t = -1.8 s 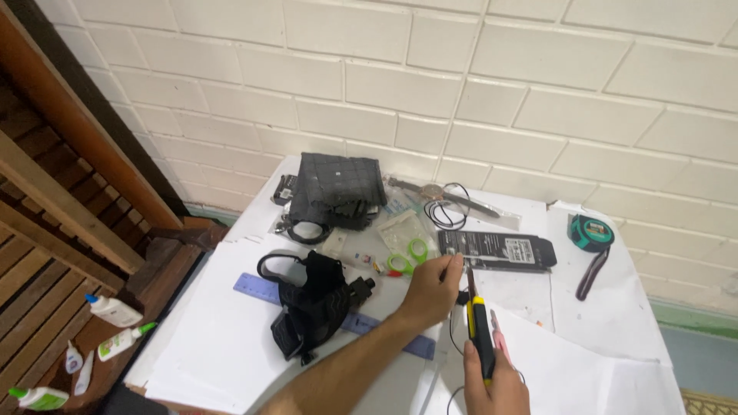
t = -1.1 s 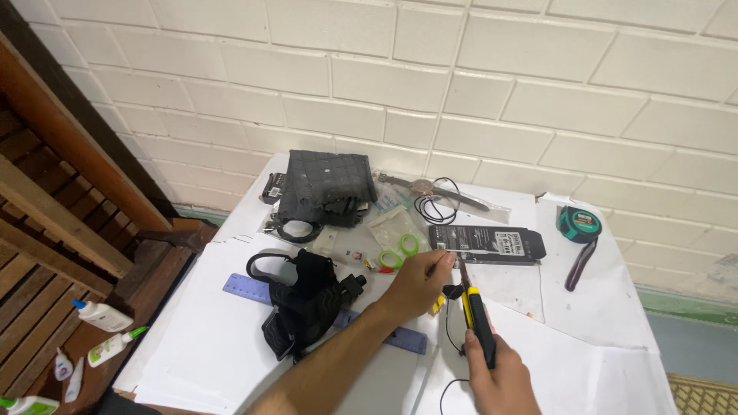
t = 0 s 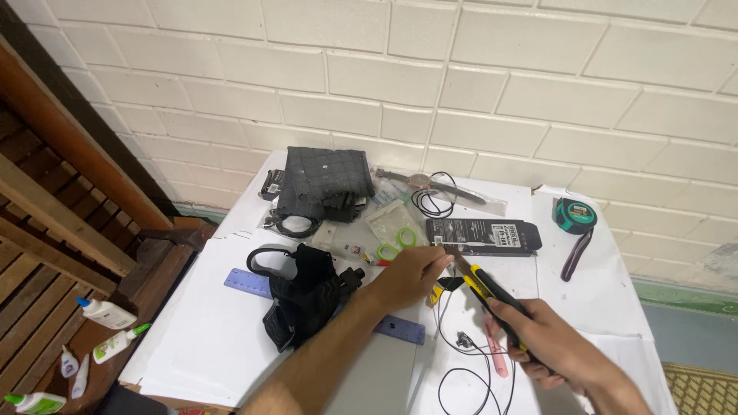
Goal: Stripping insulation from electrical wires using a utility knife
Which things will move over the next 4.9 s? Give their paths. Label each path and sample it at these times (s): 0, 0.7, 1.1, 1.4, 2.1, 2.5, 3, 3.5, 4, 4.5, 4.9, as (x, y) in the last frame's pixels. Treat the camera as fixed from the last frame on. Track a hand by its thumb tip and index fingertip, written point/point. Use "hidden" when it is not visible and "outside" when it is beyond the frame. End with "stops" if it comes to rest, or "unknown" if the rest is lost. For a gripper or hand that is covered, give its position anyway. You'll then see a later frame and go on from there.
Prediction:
yellow and black utility knife: (489, 292) (478, 284) (461, 295) (460, 303) (469, 309) (475, 318) (467, 311) (465, 308) (464, 307) (467, 307) (472, 306)
black earphone wire: (450, 342) (450, 331) (441, 315) (444, 312) (443, 327) (444, 325) (446, 320) (445, 321) (447, 317) (448, 319) (450, 324)
left hand: (448, 257)/(425, 273) (447, 244)/(439, 268) (442, 238)/(432, 266) (443, 242)/(434, 271) (445, 246)/(434, 276) (443, 242)/(435, 274) (443, 242)/(433, 273) (441, 243)/(432, 275) (442, 243)/(432, 274) (446, 244)/(433, 269) (453, 251)/(444, 278)
right hand: (490, 299)/(498, 336) (467, 296)/(478, 325) (453, 311)/(465, 316) (449, 321)/(450, 340) (460, 326)/(456, 345) (466, 335)/(459, 353) (456, 331)/(460, 342) (456, 329)/(463, 337) (455, 329)/(464, 335) (457, 326)/(474, 318) (462, 326)/(474, 316)

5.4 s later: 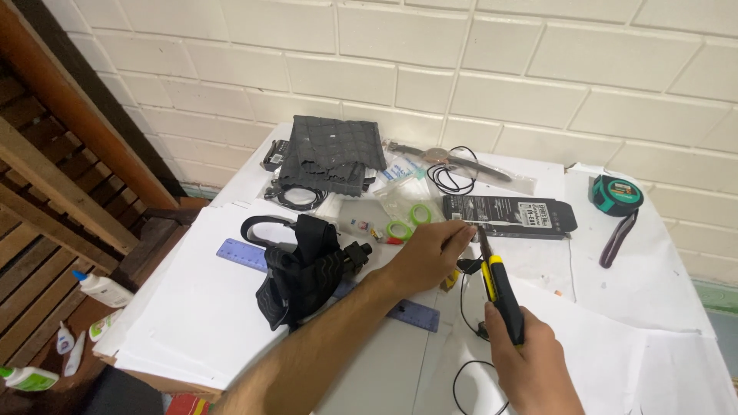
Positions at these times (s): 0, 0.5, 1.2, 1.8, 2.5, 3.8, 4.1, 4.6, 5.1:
yellow and black utility knife: (499, 286) (508, 283) (486, 283) (496, 295) (491, 301) (499, 300) (511, 297) (524, 303) (519, 299)
black earphone wire: (465, 319) (461, 321) (458, 312) (466, 317) (466, 317) (469, 318) (467, 326) (466, 336) (470, 333)
left hand: (473, 231)/(459, 253) (472, 242)/(463, 252) (464, 220)/(447, 252) (476, 220)/(465, 262) (472, 227)/(459, 263) (474, 224)/(451, 255) (476, 232)/(452, 256) (482, 245)/(456, 261) (482, 237)/(469, 263)
right hand: (488, 306)/(496, 345) (500, 301)/(502, 333) (473, 301)/(476, 328) (484, 316)/(488, 322) (479, 321)/(494, 327) (486, 321)/(490, 357) (502, 315)/(501, 349) (518, 312)/(516, 349) (506, 308)/(505, 340)

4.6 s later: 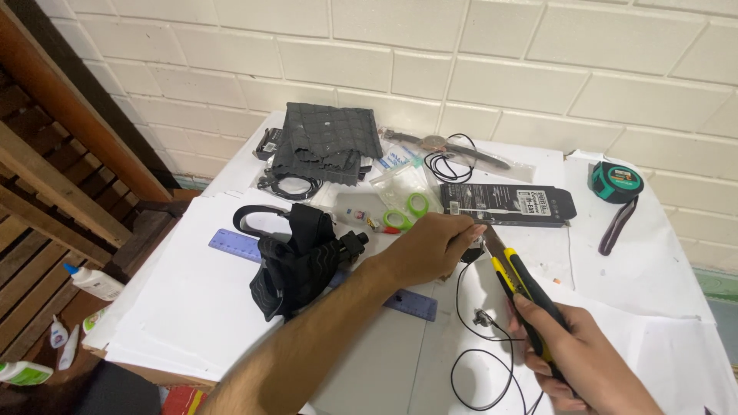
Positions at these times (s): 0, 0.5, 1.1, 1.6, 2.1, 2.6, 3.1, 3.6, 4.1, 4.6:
yellow and black utility knife: (522, 288) (517, 284) (509, 291) (522, 299) (537, 309) (522, 300) (501, 291) (497, 293) (504, 294) (505, 301)
left hand: (480, 230)/(453, 248) (480, 222)/(467, 249) (480, 236)/(462, 259) (480, 244)/(462, 255) (482, 257)/(464, 264) (488, 241)/(468, 256) (480, 227)/(461, 256) (479, 223)/(476, 256) (482, 222)/(468, 258) (479, 218)/(475, 255)
right hand: (516, 297)/(514, 335) (505, 294)/(503, 325) (499, 311)/(498, 338) (511, 309)/(510, 340) (536, 314)/(538, 355) (511, 311)/(502, 342) (484, 311)/(486, 345) (480, 313)/(486, 358) (490, 317)/(480, 343) (492, 322)/(492, 318)

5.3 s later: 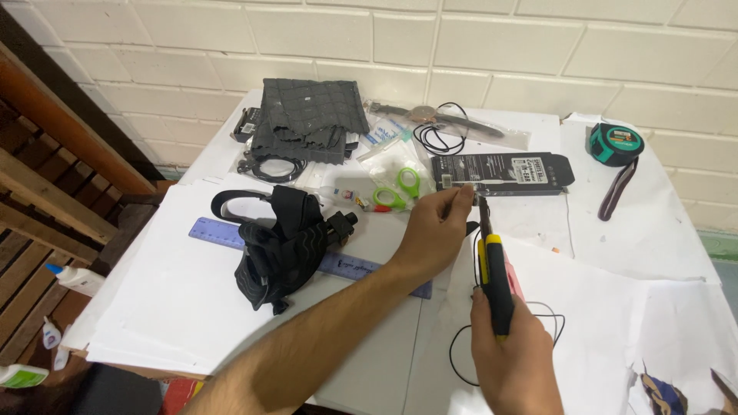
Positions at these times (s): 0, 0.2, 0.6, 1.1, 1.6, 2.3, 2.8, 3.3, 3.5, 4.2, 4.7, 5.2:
yellow and black utility knife: (495, 271) (499, 271) (516, 268) (528, 269) (533, 274) (494, 262) (485, 271) (490, 273) (496, 273) (499, 265) stops
black earphone wire: (474, 271) (471, 277) (465, 291) (460, 299) (455, 304) (461, 280) (470, 269) stops
left hand: (471, 187)/(454, 223) (471, 188)/(453, 224) (475, 194)/(448, 223) (478, 209)/(449, 226) (477, 223)/(454, 235) (464, 186)/(452, 222) (460, 190)/(457, 217) (467, 183)/(445, 206) (467, 182)/(441, 207) (469, 176)/(457, 215) (470, 177)/(451, 212) (470, 180)/(458, 218)
right hand: (479, 294)/(481, 329) (484, 294)/(478, 321) (506, 292)/(515, 332) (519, 282)/(521, 322) (526, 282)/(525, 323) (480, 284)/(477, 309) (469, 297)/(488, 320) (478, 296)/(502, 292) (482, 297)/(512, 317) (487, 289)/(500, 308) (488, 286)/(502, 324) (486, 285)/(495, 318)

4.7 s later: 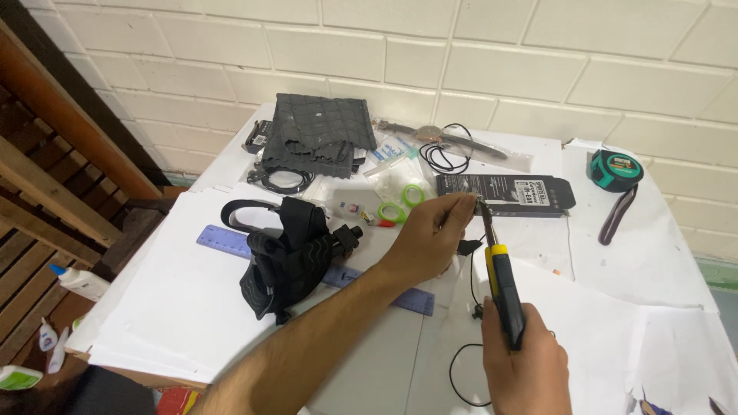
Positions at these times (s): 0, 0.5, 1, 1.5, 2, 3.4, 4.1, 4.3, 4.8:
yellow and black utility knife: (502, 282) (503, 284) (506, 279) (507, 276) (498, 278) (519, 285) (493, 283) (499, 283) (493, 289)
black earphone wire: (473, 290) (472, 293) (464, 297) (465, 297) (463, 298) (458, 315) (466, 295) (467, 299) (473, 295)
left hand: (473, 198)/(454, 231) (473, 201)/(460, 237) (474, 204)/(463, 234) (472, 201)/(456, 236) (468, 203)/(457, 234) (481, 229)/(470, 244) (473, 208)/(459, 245) (482, 201)/(464, 241) (477, 204)/(463, 241)
right hand: (488, 305)/(501, 344) (486, 304)/(494, 338) (492, 299)/(499, 332) (493, 297)/(498, 330) (486, 298)/(487, 340) (505, 303)/(513, 342) (478, 308)/(484, 325) (484, 307)/(486, 331) (475, 314)/(499, 334)

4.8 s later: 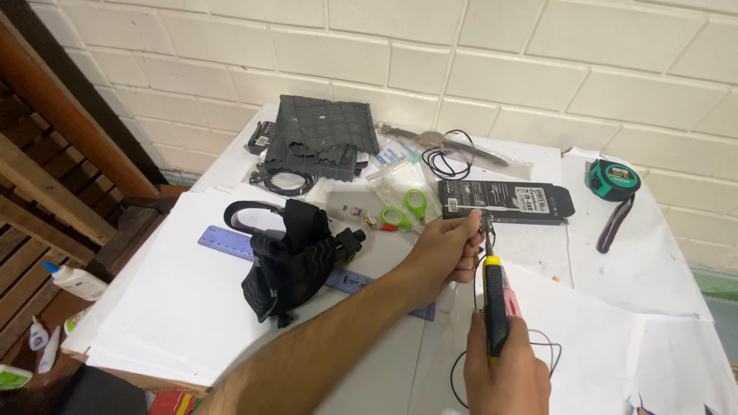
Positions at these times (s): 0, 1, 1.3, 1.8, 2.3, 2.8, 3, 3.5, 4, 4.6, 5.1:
yellow and black utility knife: (494, 294) (497, 298) (499, 297) (500, 295) (495, 296) (502, 296) (506, 293) (526, 287) (504, 288) (492, 293) (488, 297)
black earphone wire: (475, 300) (485, 291) (483, 292) (480, 290) (479, 292) (472, 294) (470, 296) (461, 313) (467, 304) (470, 295) (478, 294)
left hand: (480, 209)/(466, 245) (482, 207)/(456, 238) (482, 204)/(452, 234) (479, 203)/(458, 234) (474, 203)/(458, 236) (482, 215)/(467, 243) (482, 219)/(462, 240) (487, 243)/(474, 245) (481, 212)/(465, 245) (471, 198)/(456, 236) (468, 206)/(449, 236)
right hand: (475, 319)/(498, 339) (482, 321)/(505, 334) (482, 320)/(505, 337) (483, 318)/(503, 335) (478, 320)/(501, 331) (486, 318)/(497, 341) (493, 314)/(500, 341) (515, 308)/(511, 335) (489, 310)/(502, 349) (477, 318)/(499, 309) (480, 325)/(505, 334)

